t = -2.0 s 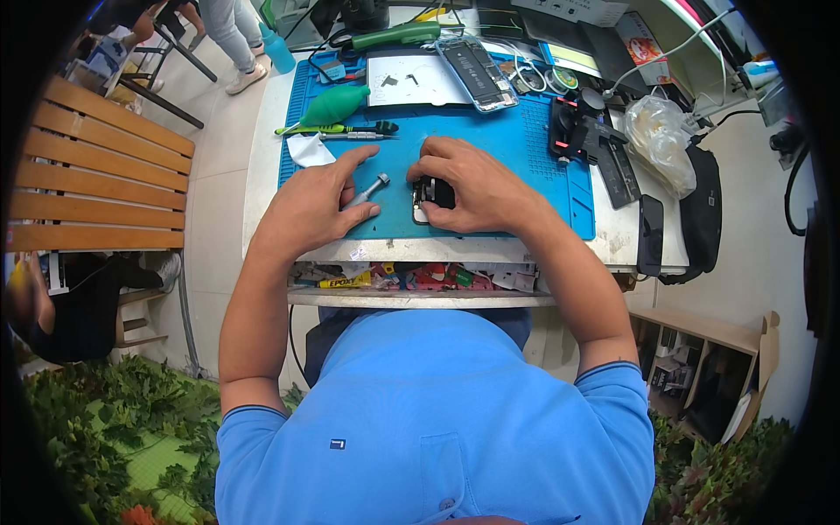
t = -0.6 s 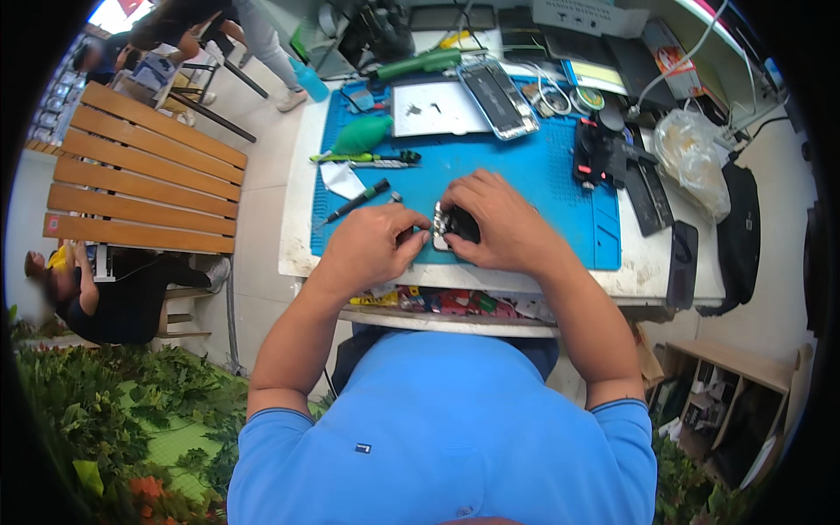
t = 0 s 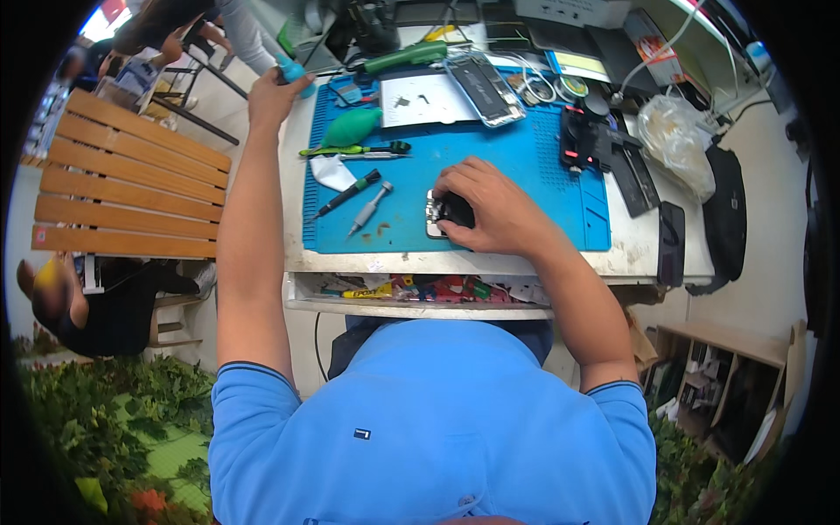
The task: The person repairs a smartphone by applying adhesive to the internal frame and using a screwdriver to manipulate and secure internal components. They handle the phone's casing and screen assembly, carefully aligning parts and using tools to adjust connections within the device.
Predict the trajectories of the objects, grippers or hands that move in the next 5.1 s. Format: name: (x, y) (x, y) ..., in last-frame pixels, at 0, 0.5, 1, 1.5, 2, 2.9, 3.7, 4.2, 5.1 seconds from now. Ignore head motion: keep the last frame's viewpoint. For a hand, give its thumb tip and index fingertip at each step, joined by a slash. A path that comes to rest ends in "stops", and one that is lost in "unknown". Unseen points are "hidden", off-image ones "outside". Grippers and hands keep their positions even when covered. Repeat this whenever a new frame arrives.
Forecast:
light blue squeeze bottle: (295, 75) (363, 249) (383, 258) (385, 258) (385, 255) (387, 254) (384, 245) (377, 242) (304, 63)
left hand: (312, 77)/(286, 70) (377, 272)/(359, 234) (393, 277)/(377, 245) (395, 278)/(380, 244) (396, 275)/(379, 242) (397, 273)/(381, 241) (394, 267)/(379, 234) (390, 266)/(380, 226) (311, 76)/(282, 59)

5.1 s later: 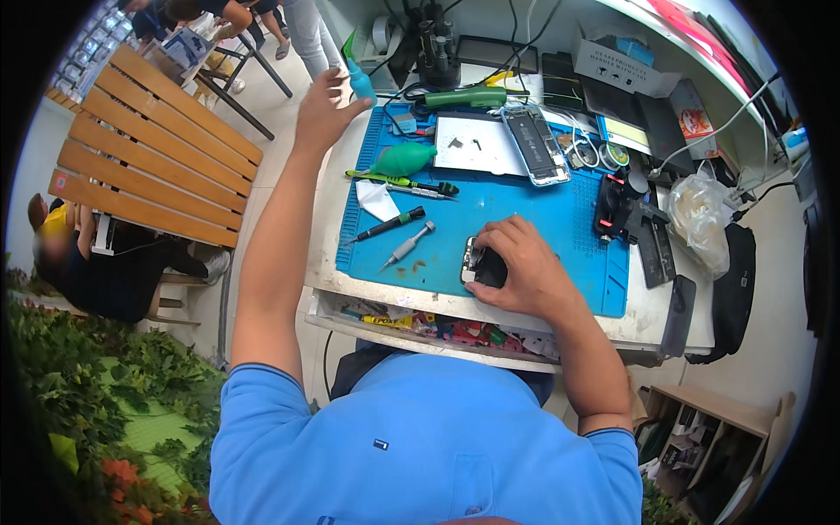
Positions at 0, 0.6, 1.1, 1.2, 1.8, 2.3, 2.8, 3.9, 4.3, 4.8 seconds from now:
phone screen assembly: (484, 265) (489, 250) (491, 250) (491, 248) (493, 252) (495, 250) (493, 248) (519, 282) (498, 258) (497, 253)
thin metal pry tool: hidden hidden hidden hidden hidden hidden hidden (465, 294) (391, 249) (406, 227)
left hand: (364, 97)/(337, 73) (364, 238)/(360, 208) (376, 208)/(369, 179) (375, 199)/(371, 170) (380, 234)/(377, 211) (397, 89)/(397, 83) (432, 18)/(431, 16) (447, 296)/(446, 276) (420, 266)/(417, 254) (432, 241)/(430, 231)
right hand: (477, 284)/(481, 247) (478, 269)/(487, 215) (462, 291)/(492, 205) (464, 285)/(492, 200) (478, 284)/(495, 201) (480, 280)/(497, 202) (483, 278)/(496, 204) (435, 298)/(452, 293) (481, 284)/(507, 218) (498, 275)/(518, 233)

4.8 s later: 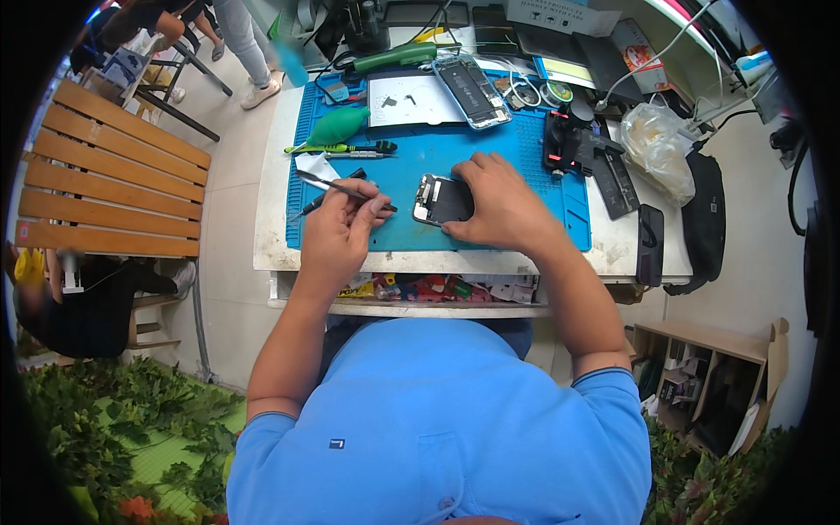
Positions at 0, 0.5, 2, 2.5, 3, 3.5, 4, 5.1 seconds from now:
thin metal pry tool: (348, 192) (365, 179) (383, 173) (369, 163) (375, 174) (356, 173) (356, 179) (349, 183)
left hand: (376, 200)/(373, 191) (395, 190)/(388, 185) (399, 193)/(403, 184) (399, 178)/(397, 175) (399, 180)/(392, 174) (391, 179)/(384, 174) stops
right hand: (451, 225)/(465, 181) (449, 235)/(464, 196) (449, 237)/(464, 198) (447, 234)/(467, 200) (440, 230)/(459, 185) (438, 233)/(455, 184) (442, 238)/(458, 188) (439, 232)/(460, 179)

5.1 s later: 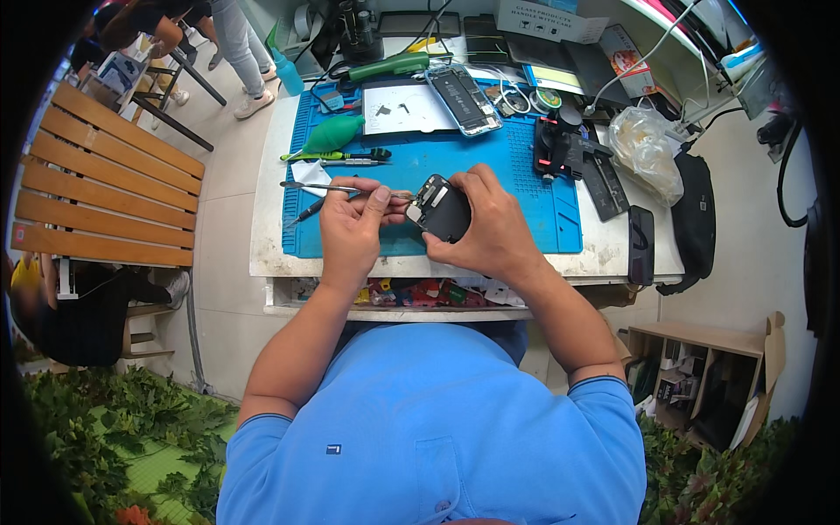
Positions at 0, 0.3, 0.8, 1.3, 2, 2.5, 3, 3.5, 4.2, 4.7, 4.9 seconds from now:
thin metal pry tool: (345, 189) (347, 187) (344, 188) (342, 194) (346, 195) (342, 201) (341, 207) stops

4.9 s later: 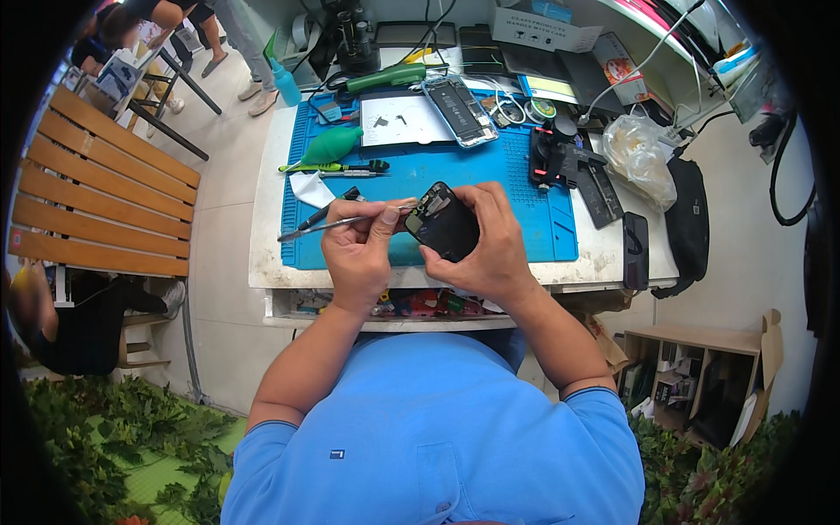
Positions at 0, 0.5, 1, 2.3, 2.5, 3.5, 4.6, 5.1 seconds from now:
thin metal pry tool: (344, 222) (347, 219) (349, 221) (347, 230) (345, 232) (337, 225) (342, 197) (361, 191)
left hand: (393, 210)/(379, 207) (393, 209)/(378, 204) (393, 210)/(380, 205) (396, 216)/(380, 211) (389, 218)/(375, 214) (389, 216)/(376, 207) (384, 200)/(372, 193) (379, 192)/(379, 187)
right hand: (431, 248)/(456, 194) (432, 248)/(457, 194) (432, 248)/(456, 193) (433, 246)/(461, 191) (431, 249)/(460, 191) (442, 252)/(455, 195) (454, 258)/(452, 199) (452, 261)/(450, 199)

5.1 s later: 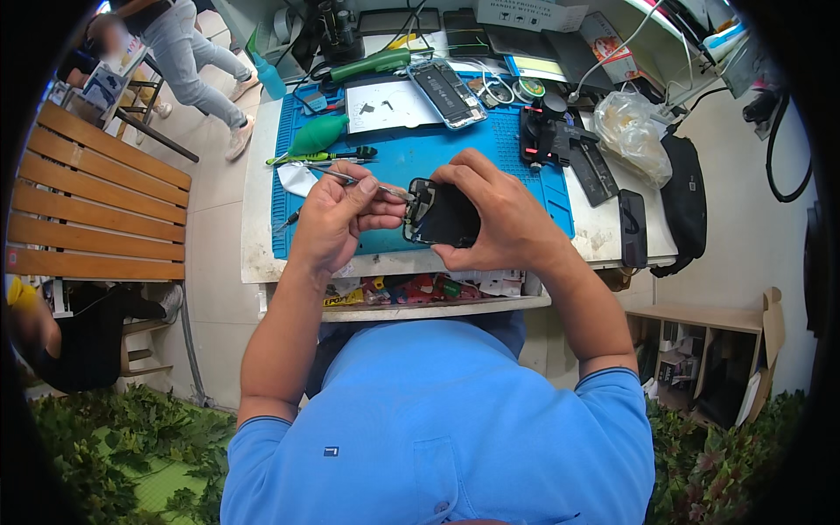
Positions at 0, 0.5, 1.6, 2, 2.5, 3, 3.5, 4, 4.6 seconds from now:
phone screen assembly: (442, 214) (439, 205) (444, 199) (465, 195) (462, 181) stops
thin metal pry tool: (349, 179) (358, 183) (383, 199) (393, 231) (403, 259) (401, 258) (355, 157) (373, 203) (378, 202)
small black flex cable assembly: (413, 202) (418, 197) (424, 213) (430, 214) (434, 216) (424, 208) (428, 195) (429, 185) (425, 200)
left hand: (367, 178)/(367, 174) (382, 191)/(392, 188) (410, 215)/(403, 208) (403, 217)/(407, 213) (403, 225)/(409, 220) (403, 222)/(413, 212) (357, 179)/(357, 165) (364, 209)/(372, 190) (412, 208)/(417, 196)
right hand: (445, 245)/(439, 181) (440, 234)/(443, 173) (441, 228)/(456, 173) (465, 219)/(478, 175) (444, 234)/(446, 210) (442, 220)/(440, 206) (446, 209)/(447, 199) (446, 200)/(449, 190) (432, 211)/(438, 204)

